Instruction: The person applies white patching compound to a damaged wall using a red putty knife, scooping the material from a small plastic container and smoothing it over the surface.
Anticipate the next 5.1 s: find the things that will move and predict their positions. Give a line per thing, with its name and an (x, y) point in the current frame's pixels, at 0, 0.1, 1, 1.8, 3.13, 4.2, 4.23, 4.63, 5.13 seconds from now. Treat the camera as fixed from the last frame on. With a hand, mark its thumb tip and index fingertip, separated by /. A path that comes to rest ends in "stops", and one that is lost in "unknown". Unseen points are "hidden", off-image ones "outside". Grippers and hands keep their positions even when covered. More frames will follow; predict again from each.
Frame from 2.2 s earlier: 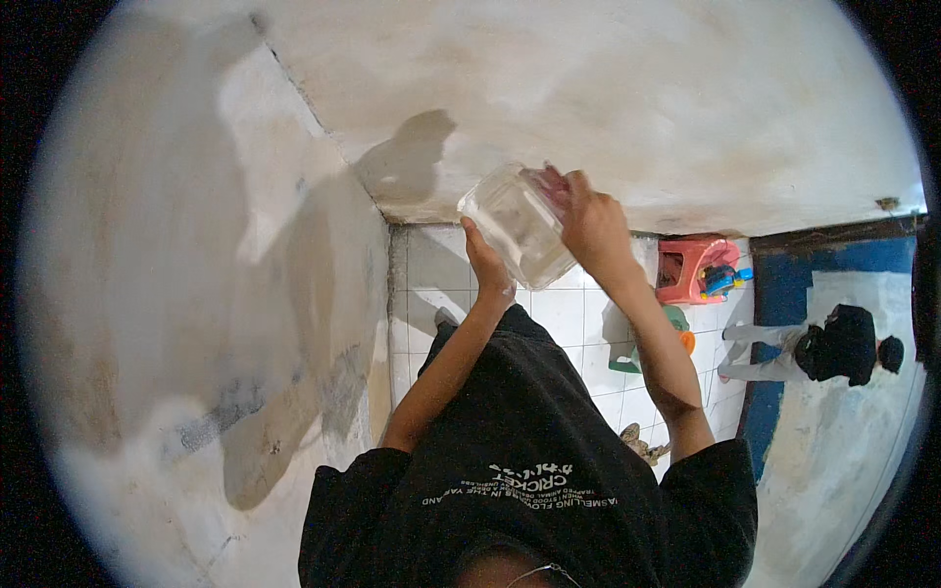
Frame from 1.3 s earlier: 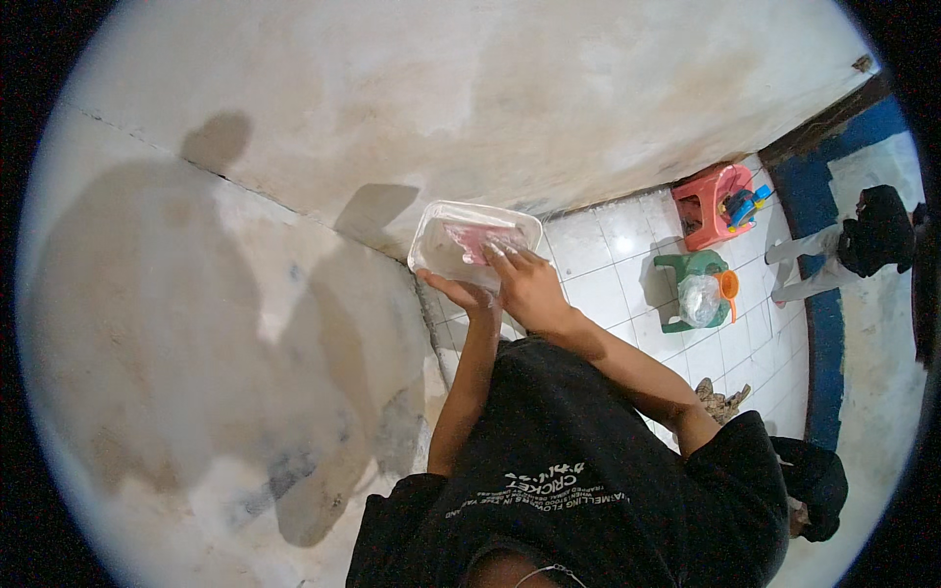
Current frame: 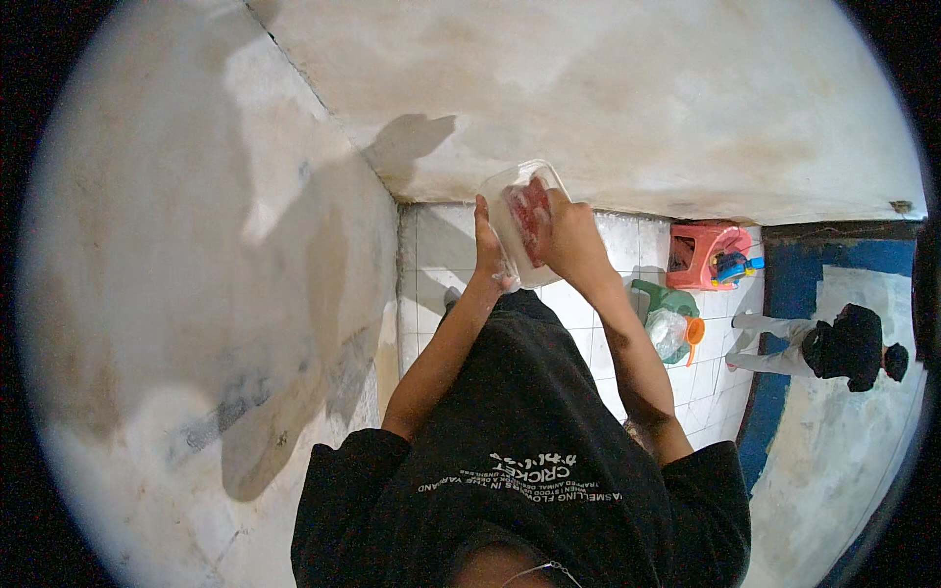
translucent plastic container: (525, 223) (531, 222) (530, 219) (524, 221) (474, 248) (478, 274) (479, 275) (480, 283) (480, 272)
red putty knife: (528, 218) (542, 214) (538, 214) (532, 217) (507, 213) (316, 183) (315, 185) (392, 176) (353, 209)
left hand: (476, 194)/(524, 184) (478, 191)/(525, 181) (473, 192)/(526, 179) (473, 197)/(518, 188) (414, 242)/(444, 215) unknown
right hand: (540, 209)/(543, 196) (548, 208)/(550, 200) (549, 209)/(551, 196) (552, 208)/(550, 205) (526, 199)/(507, 198) (322, 211)/(318, 214) (327, 213)/(322, 215) (399, 159)/(393, 176) (364, 203)/(360, 210)

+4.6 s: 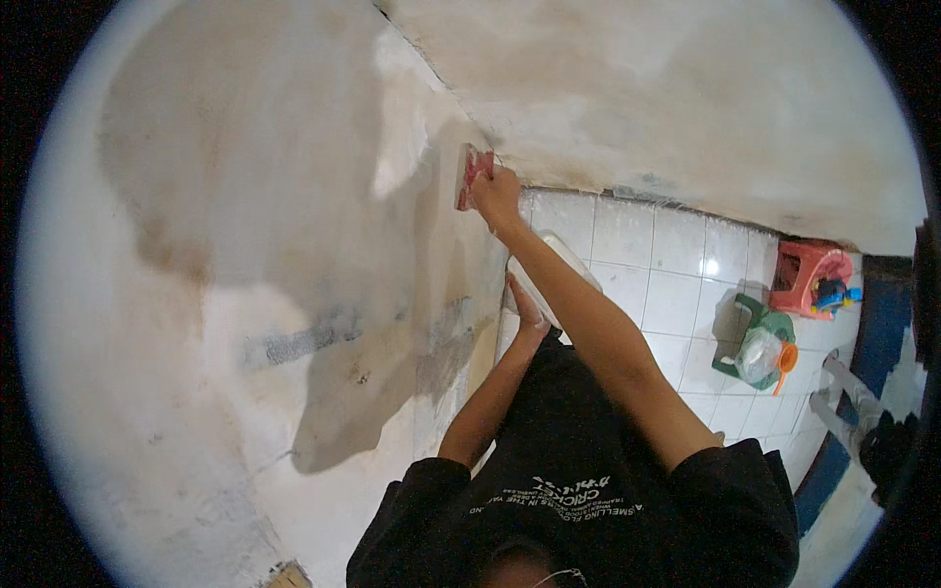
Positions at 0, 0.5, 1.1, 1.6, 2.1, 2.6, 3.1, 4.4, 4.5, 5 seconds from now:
translucent plastic container: (551, 282) (556, 274) (550, 274) (523, 293) (526, 296) (523, 302) (533, 302) (513, 284) (513, 281) (509, 294)
red putty knife: (473, 178) (439, 203) (423, 136) (483, 167) (452, 184) (460, 180) (501, 181) (377, 135) (407, 128) (430, 205)
left hand: (507, 274)/(532, 255) (514, 268)/(545, 262) (507, 258)/(537, 244) (480, 279)/(511, 264) (485, 280)/(512, 272) (486, 281)/(513, 275) (483, 289)/(510, 283) (474, 258)/(520, 249) (471, 258)/(517, 248) (466, 275)/(498, 266)
right hand: (479, 164)/(475, 179) (448, 198)/(446, 204) (424, 122)/(429, 136) (492, 161)/(489, 166) (460, 184)/(456, 190) (460, 185)/(458, 192) (484, 189)/(479, 193) (385, 122)/(385, 130) (414, 122)/(414, 129) (434, 203)/(428, 205)

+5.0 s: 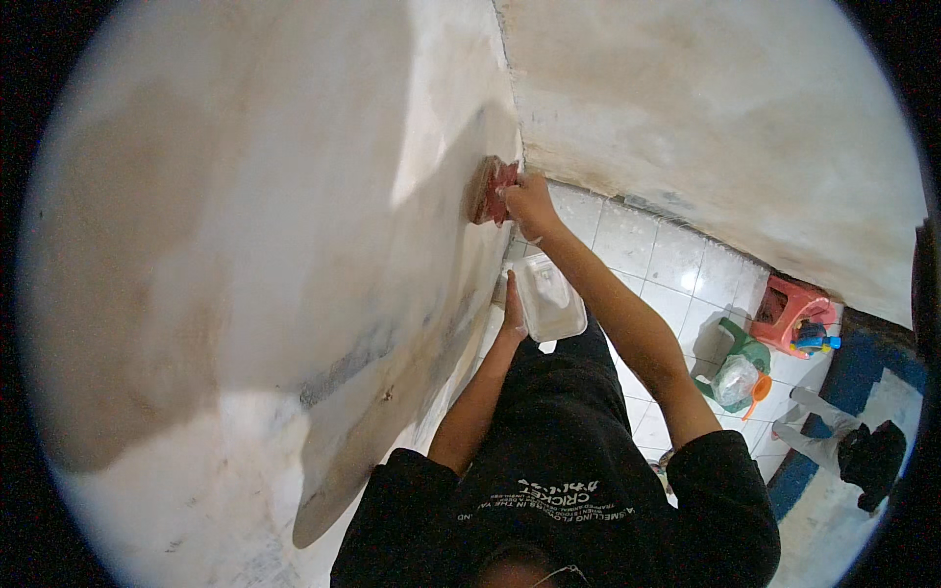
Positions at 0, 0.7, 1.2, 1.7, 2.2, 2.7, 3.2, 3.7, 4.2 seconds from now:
translucent plastic container: (550, 297) (557, 286) (565, 288) (561, 296) (567, 289) (561, 299) (553, 323) (552, 312) (554, 306)
red putty knife: (496, 191) (552, 123) (509, 162) (492, 190) (538, 148) (493, 216) (526, 200) (514, 200) (495, 149)
left hand: (510, 270)/(542, 264) (517, 256)/(556, 252) (524, 254)/(552, 247) (523, 263)/(549, 255) (529, 259)/(568, 255) (518, 274)/(540, 269) (517, 292)/(539, 292) (517, 279)/(539, 278) (518, 275)/(543, 273)
right hand: (502, 191)/(493, 191) (569, 115)/(558, 112) (523, 166)/(512, 173) (489, 194)/(485, 202) (555, 152)/(544, 158) (500, 217)/(493, 223) (522, 196)/(519, 206) (527, 202)/(521, 204) (494, 174)/(495, 177)

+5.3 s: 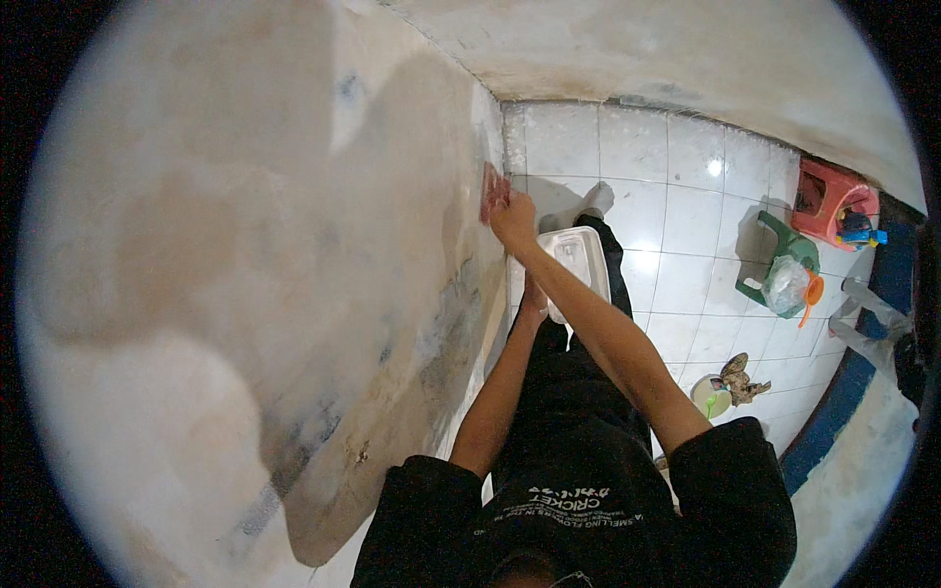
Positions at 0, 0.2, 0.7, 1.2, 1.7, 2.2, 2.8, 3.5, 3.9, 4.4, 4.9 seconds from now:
translucent plastic container: (573, 273) (575, 276) (586, 274) (571, 266) (583, 246) (616, 220) (618, 228) (556, 219) (543, 240) (547, 288) (542, 300)
red putty knife: (494, 194) (466, 196) (423, 268) (410, 261) (691, 267) (630, 236) (625, 224) (589, 213) (567, 208) (509, 158) (499, 177)
left hand: (521, 256)/(545, 247) (526, 257)/(550, 251) (536, 254)/(559, 250) (514, 248)/(539, 236) (510, 218)/(568, 192) (528, 192)/(597, 165) (538, 192)/(584, 179) (484, 208)/(522, 183) (482, 223)/(513, 202) (499, 279)/(523, 266) (508, 287)/(521, 279)
right hand: (492, 193)/(491, 203) (471, 202)/(471, 205) (436, 282)/(434, 283) (422, 289)/(416, 275) (713, 284)/(714, 251) (632, 245)/(653, 190) (654, 216)/(645, 191) (617, 202)/(602, 184) (588, 202)/(574, 187) (499, 163)/(498, 164) (499, 182)/(496, 187)

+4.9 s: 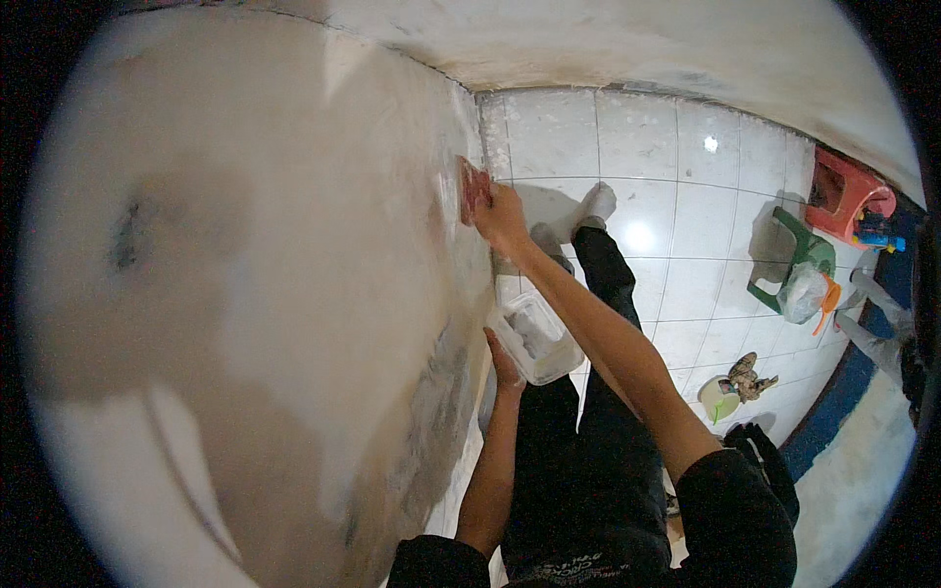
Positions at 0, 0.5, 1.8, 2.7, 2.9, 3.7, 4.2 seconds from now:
translucent plastic container: (537, 337) (551, 327) (562, 323) (568, 326) (574, 327) (586, 323) (584, 321)
red putty knife: (473, 191) (438, 238) (484, 184) (436, 233) (455, 270) (475, 179) (460, 196)
left hand: (494, 327)/(511, 309) (495, 317)/(517, 300) (525, 307)/(543, 298) (531, 318)/(546, 311) (536, 317)/(549, 311) (546, 311)/(562, 299) (549, 308)/(559, 298)
right hand: (473, 199)/(471, 204) (460, 237)/(451, 236) (493, 188)/(486, 188) (447, 258)/(437, 237) (472, 279)/(461, 260) (485, 179)/(480, 184) (472, 191)/(468, 194)

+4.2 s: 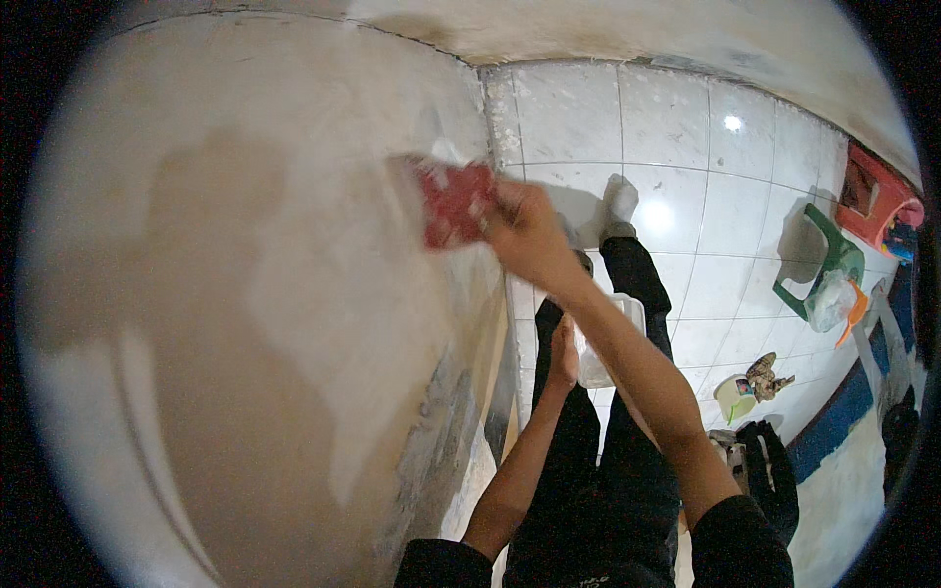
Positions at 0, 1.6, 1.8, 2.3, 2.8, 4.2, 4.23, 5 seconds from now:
translucent plastic container: (610, 340) (609, 333) (611, 328) (610, 334) (623, 336) (630, 343) stops
red putty knife: (454, 203) (469, 270) (474, 196) (480, 269) (479, 282) (453, 343) (467, 335) (466, 285)
left hand: (570, 324)/(581, 308) (572, 313)/(582, 303) (571, 312)/(586, 303) (571, 312)/(583, 303) (587, 312)/(599, 302) (595, 320)/(603, 307) stops
right hand: (471, 196)/(466, 199) (480, 262)/(475, 256) (478, 214)/(474, 211) (467, 319)/(465, 274) (492, 309)/(482, 289) (476, 355)/(465, 343) (485, 348)/(476, 336) (477, 314)/(471, 297)

